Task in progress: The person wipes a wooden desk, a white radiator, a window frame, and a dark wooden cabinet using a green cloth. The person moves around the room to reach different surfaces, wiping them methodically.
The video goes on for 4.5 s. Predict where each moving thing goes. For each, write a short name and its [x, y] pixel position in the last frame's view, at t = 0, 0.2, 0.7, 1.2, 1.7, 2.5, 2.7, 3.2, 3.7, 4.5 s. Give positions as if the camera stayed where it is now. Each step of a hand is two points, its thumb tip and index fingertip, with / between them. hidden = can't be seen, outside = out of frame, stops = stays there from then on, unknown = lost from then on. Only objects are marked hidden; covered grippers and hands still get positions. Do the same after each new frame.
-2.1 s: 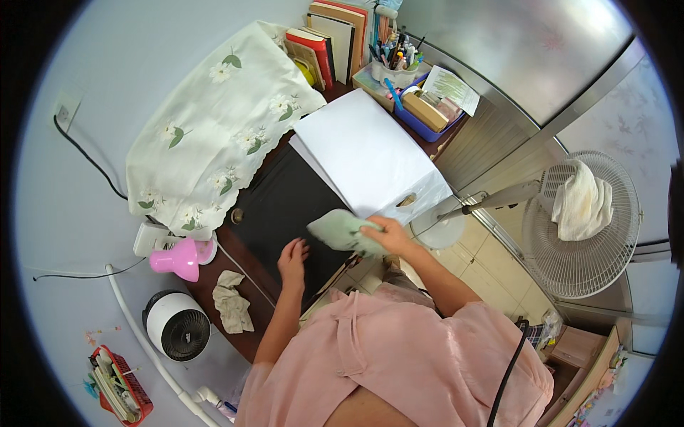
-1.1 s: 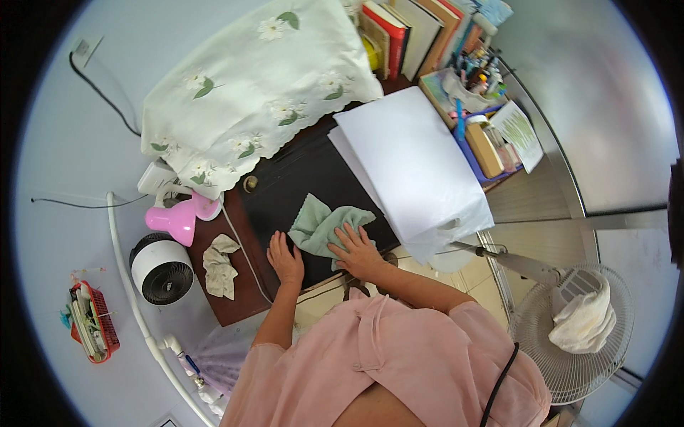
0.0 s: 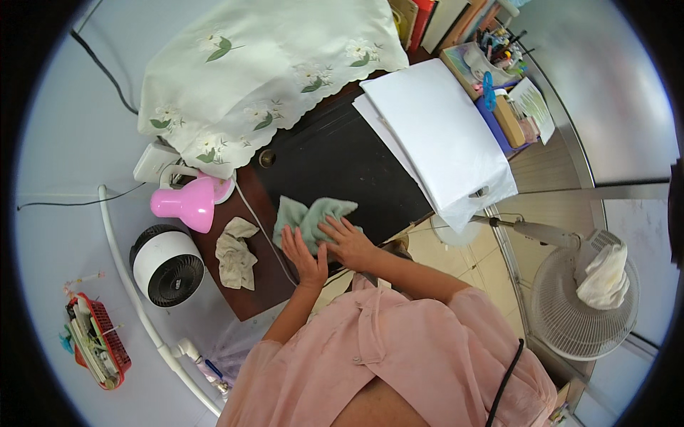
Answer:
green cloth: [312, 221] [332, 221] [342, 194] [315, 164] [339, 179] [430, 116] [427, 116] [433, 77] [393, 78] [454, 167]
left hand: [324, 245]/[297, 228] [365, 254]/[349, 228] [368, 203]/[347, 181] [327, 169]/[304, 162] [333, 191]/[326, 174] [435, 135]/[428, 116] [441, 133]/[431, 115] [434, 105]/[425, 92] [404, 93]/[395, 82] [448, 195]/[460, 180]
right hand: [333, 250]/[320, 239] [360, 255]/[351, 231] [425, 279]/[423, 265] [465, 301]/[467, 290] [442, 289]/[445, 280] [442, 305]/[444, 298] [446, 304]/[447, 298] [457, 301]/[457, 295] [453, 289]/[452, 284] [456, 283]/[455, 278]

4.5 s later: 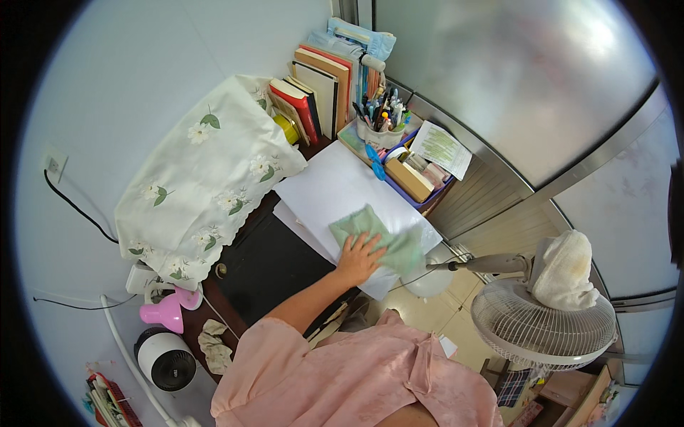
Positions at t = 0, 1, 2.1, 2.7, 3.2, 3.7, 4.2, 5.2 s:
green cloth: [376, 238] [336, 207] [339, 232] [340, 212] [345, 203] [361, 198] [342, 201] [351, 180]
tablet in a tan case: [289, 114] [289, 114] [289, 115] [291, 124] [289, 124] [303, 158] [325, 201] [324, 192]
left hand: [378, 265]/[385, 249] [329, 230]/[332, 226] [298, 122]/[282, 112] [288, 113]/[272, 99] [273, 104]/[267, 95] [268, 162]/[263, 149] [303, 219]/[302, 210] [305, 203]/[299, 193]
right hand: [425, 336]/[424, 332] [371, 273]/[373, 260] [351, 245]/[343, 236] [348, 227]/[337, 213] [351, 219]/[341, 205] [376, 218]/[378, 205] [347, 226]/[340, 207] [365, 198]/[364, 183]

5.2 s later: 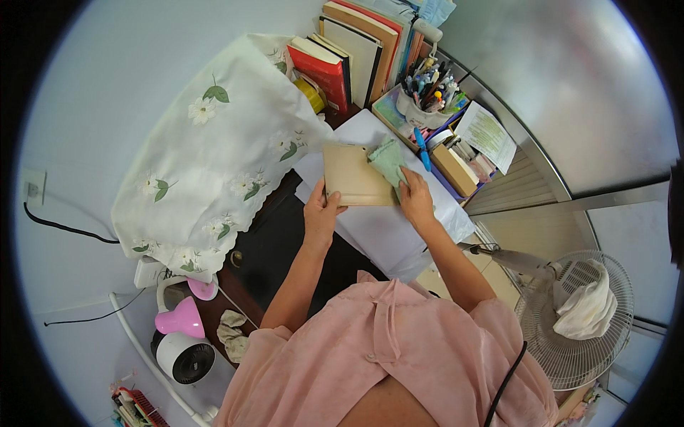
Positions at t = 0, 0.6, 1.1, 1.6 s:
green cloth: [388, 161] [410, 178] [401, 172] [369, 160]
tablet in a tan case: [358, 176] [368, 188] [360, 197] [360, 202]
left hand: [337, 191]/[328, 175] [349, 232]/[365, 216] [352, 246]/[361, 232] [344, 227]/[342, 225]
right hand: [402, 184]/[403, 167] [420, 183]/[423, 172] [411, 195]/[411, 177] [366, 177]/[359, 159]

